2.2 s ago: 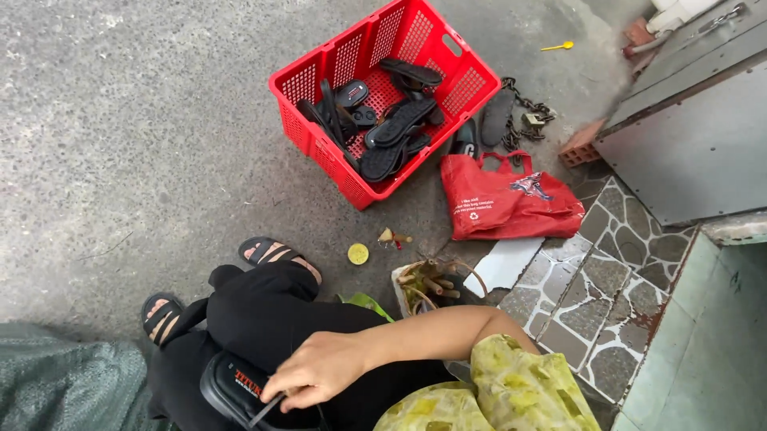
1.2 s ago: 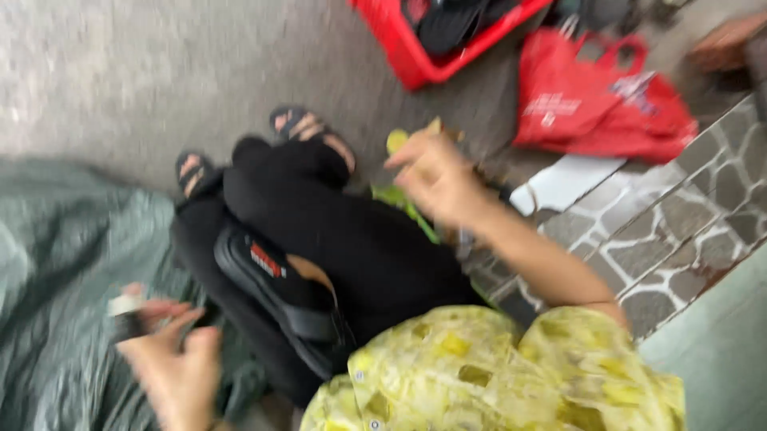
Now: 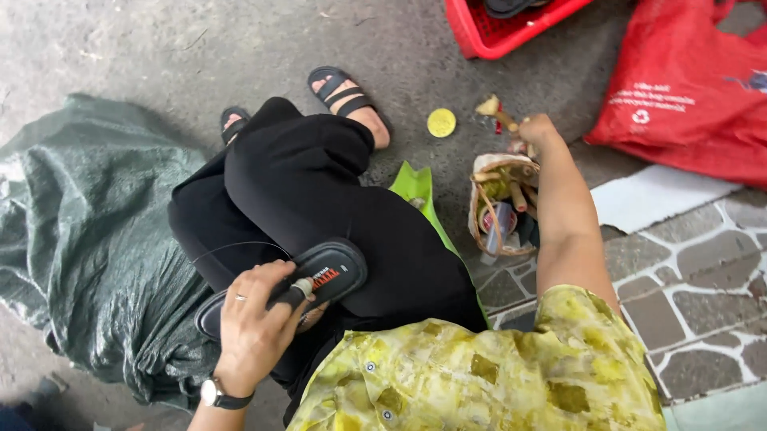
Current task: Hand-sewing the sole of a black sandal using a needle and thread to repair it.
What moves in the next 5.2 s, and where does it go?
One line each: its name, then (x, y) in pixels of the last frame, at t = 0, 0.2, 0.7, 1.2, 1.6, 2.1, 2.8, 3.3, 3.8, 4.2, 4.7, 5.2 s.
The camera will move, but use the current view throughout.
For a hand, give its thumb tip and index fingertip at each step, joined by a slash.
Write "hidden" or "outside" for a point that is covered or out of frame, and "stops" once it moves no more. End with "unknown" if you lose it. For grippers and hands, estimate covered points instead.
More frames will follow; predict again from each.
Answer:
black thong sandal with red logo: (294, 287) (302, 282) (295, 284) (289, 285) (283, 286) (270, 289) (281, 286) (279, 287) (282, 291) (282, 293) (283, 288) (287, 284)
wooden-handled awl: (507, 121) (506, 121) (504, 113) (497, 107) (499, 103) (492, 110) (483, 115) (485, 118) (482, 113) (481, 116) (436, 195) (419, 195)
length of black thread: (234, 245) (223, 235) (177, 255) (152, 291) (148, 290) (192, 245) (148, 282) (139, 301) (143, 305) (198, 260) (226, 243) (236, 236)
left hand: (309, 291)/(291, 299) (304, 280)/(288, 275) (249, 273)/(240, 267) (219, 312)/(211, 305) (200, 317)/(201, 307) (203, 322)/(222, 305) (184, 326)/(198, 314) (187, 334)/(202, 322) (193, 344)/(205, 334) (205, 332)/(226, 314) (190, 320)/(207, 303) (199, 309)/(216, 292)
right hand: (518, 131)/(523, 132) (512, 135)/(508, 131) (514, 105)/(512, 114) (503, 106)/(501, 118) (505, 99)/(502, 104) (498, 102)/(512, 93) (479, 108)/(478, 108) (484, 108)/(485, 107) (491, 97)/(487, 105) (486, 97)/(480, 98) (440, 207)/(432, 191) (442, 200)/(417, 195)

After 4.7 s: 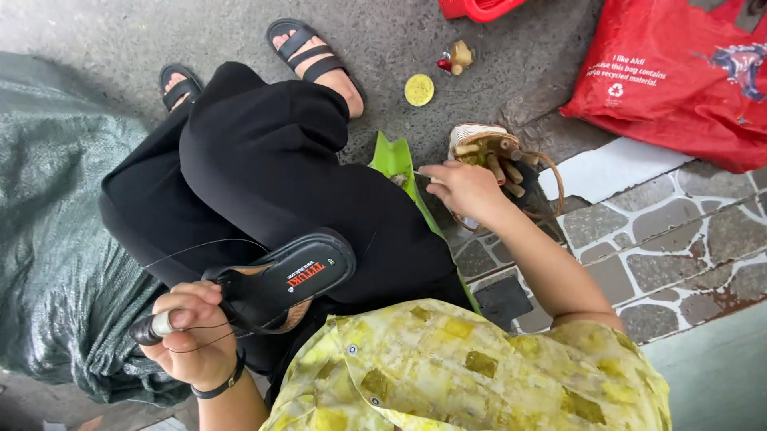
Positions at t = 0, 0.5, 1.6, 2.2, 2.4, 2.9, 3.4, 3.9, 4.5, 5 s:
black thong sandal with red logo: (270, 285) (275, 280) (277, 278) (172, 413) outside outside outside outside outside outside
red thread snips: (443, 63) (443, 63) (451, 58) (464, 161) (355, 252) (314, 289) (291, 305) (277, 306) (265, 294) (319, 336)
wooden-handled awl: (425, 175) (408, 176) (441, 180) (441, 180) hidden hidden hidden hidden hidden hidden
length of black thread: (204, 244) (214, 236) (205, 232) (138, 317) (113, 347) (125, 343) (133, 329) (134, 331) (136, 321) hidden
left hand: (170, 338)/(188, 316) (181, 325)/(199, 303) (186, 318)/(202, 301) (183, 343)/(206, 326) (180, 354)/(200, 341) (199, 358)/(211, 344) (197, 343)/(208, 331) (196, 347)/(207, 333) (197, 338)/(210, 326) outside
right hand: (429, 187)/(420, 170) (432, 180)/(404, 174) (441, 80)/(452, 65) (488, 176)/(474, 143) (377, 259)/(368, 235) (333, 293)/(317, 284) (295, 304)/(265, 293) (277, 310)/(252, 294) (269, 305)/(258, 285) (295, 334)/(278, 321)

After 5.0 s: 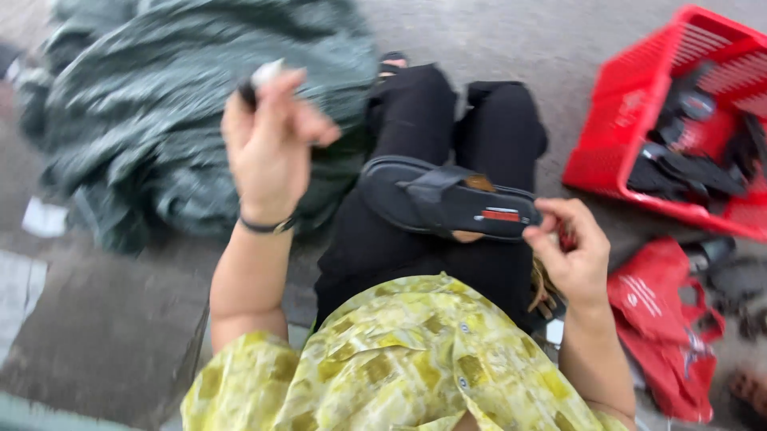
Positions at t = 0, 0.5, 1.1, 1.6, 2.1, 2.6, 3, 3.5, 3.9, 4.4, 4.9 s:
black thong sandal with red logo: (446, 201) (447, 213) (447, 198) (446, 191) (439, 199) (439, 195) (439, 197) (439, 194) (466, 181) (465, 196) (457, 195)
red thread snips: (563, 233) (697, 162) (583, 233) (525, 269) (516, 270) (522, 268) (522, 268) (540, 271) (610, 205) (554, 236) (528, 249)
left hand: (279, 91)/(299, 77) (522, 90)/(525, 49) (369, 195)/(364, 158) (345, 107)/(395, 113) (350, 139)/(385, 130) (343, 139)/(382, 131) (342, 140)/(381, 132) (354, 139)/(357, 115) (392, 207)/(376, 183) (477, 250)/(459, 226) (492, 231)/(477, 223)
right hand: (529, 226)/(539, 207) (643, 155)/(636, 147) (555, 188)/(545, 180) (491, 261)/(499, 245) (486, 261)/(490, 249) (490, 259)/(493, 247) (490, 260)/(493, 247) (502, 254)/(512, 238) (575, 180)/(584, 169) (523, 240)/(552, 207) (510, 249)/(526, 230)

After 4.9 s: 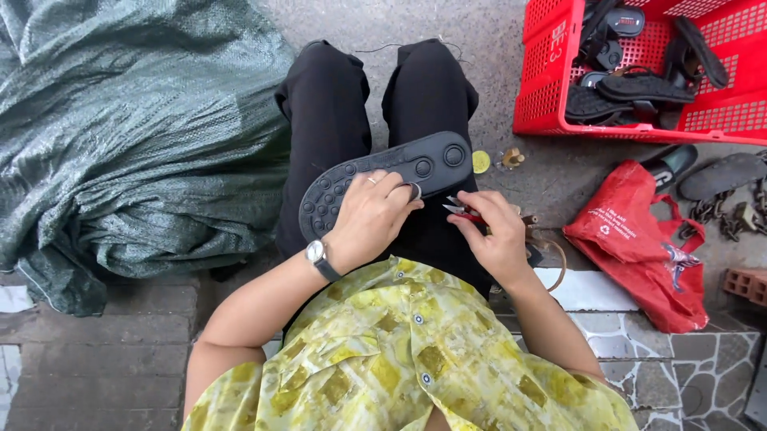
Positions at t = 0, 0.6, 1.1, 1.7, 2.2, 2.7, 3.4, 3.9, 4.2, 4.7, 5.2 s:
black thong sandal with red logo: (386, 174) (391, 186) (379, 196) (371, 196) (368, 193) (367, 191) (353, 190) (355, 188) (354, 186) (383, 200) (387, 212)
red thread snips: (465, 211) (466, 217) (461, 222) (450, 214) (448, 216) (445, 215) (453, 223) (435, 214) (428, 210) (426, 223) (466, 219)
left hand: (423, 202)/(407, 197) (436, 210)/(424, 216) (443, 216)/(433, 220) (442, 202)/(438, 206) (444, 199)/(441, 202) (437, 181)/(438, 180) (416, 205)/(398, 208) (409, 210)/(394, 216) (408, 212)/(394, 219) (339, 199)/(331, 196) (232, 83)/(213, 99)
right hand: (449, 215)/(459, 193) (458, 219)/(467, 199) (452, 222)/(460, 205) (446, 212)/(453, 209) (441, 210)/(450, 209) (437, 218)/(444, 203) (446, 212)/(436, 181) (426, 221)/(433, 197) (422, 211)/(430, 202) (411, 228)/(425, 203) (475, 213)/(463, 209)

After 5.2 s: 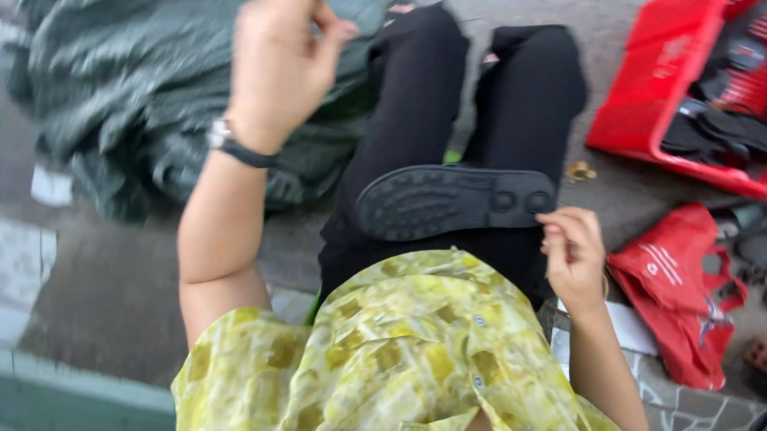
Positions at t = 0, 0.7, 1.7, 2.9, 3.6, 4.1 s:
black thong sandal with red logo: (455, 201) (461, 211) (471, 217) (458, 207) (459, 196) (454, 190)
red thread snips: (548, 232) (598, 239) (615, 246) (597, 258) (589, 248) (586, 243)
left hand: (350, 24)/(328, 38) (372, 228)/(376, 190) (383, 225)/(380, 179) (368, 222)/(371, 170) (375, 210)/(376, 152) (367, 203)/(361, 144)
right hand: (554, 227)/(541, 218) (579, 214)/(571, 203) (596, 225)/(579, 214) (548, 263)/(562, 223) (549, 250)/(555, 213) (548, 247)/(556, 206)

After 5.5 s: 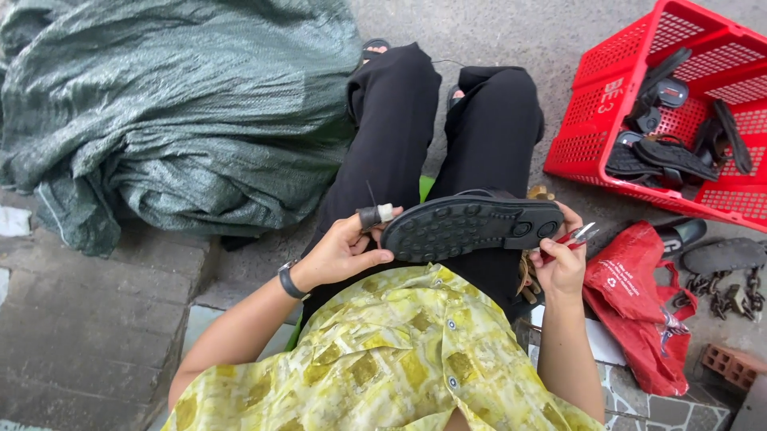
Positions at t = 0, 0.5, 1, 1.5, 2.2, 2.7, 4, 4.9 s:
black thong sandal with red logo: (472, 227) (477, 235) (537, 191) (750, 108) hidden hidden hidden hidden
red thread snips: (573, 238) (597, 255) (631, 248) (594, 210) (560, 175) (538, 174) (553, 187) (553, 187)
black sandal with studded sole: (675, 158) (675, 158) (675, 158) (675, 158) (675, 158) (675, 158) (675, 158) (710, 151)
left hand: (390, 254)/(395, 208) (386, 242)/(386, 197) (400, 188)/(405, 152) (422, 165)/(425, 150) (425, 142)/(430, 136) (418, 138)/(412, 149) (435, 136)/(433, 140) (440, 136)/(437, 141)
right hand: (545, 242)/(558, 205) (556, 261)/(570, 215) (608, 233)/(619, 231) (659, 171)/(662, 172) (568, 176)/(557, 170) (538, 174)/(536, 178) (569, 202)/(567, 194) (658, 152)/(669, 144)

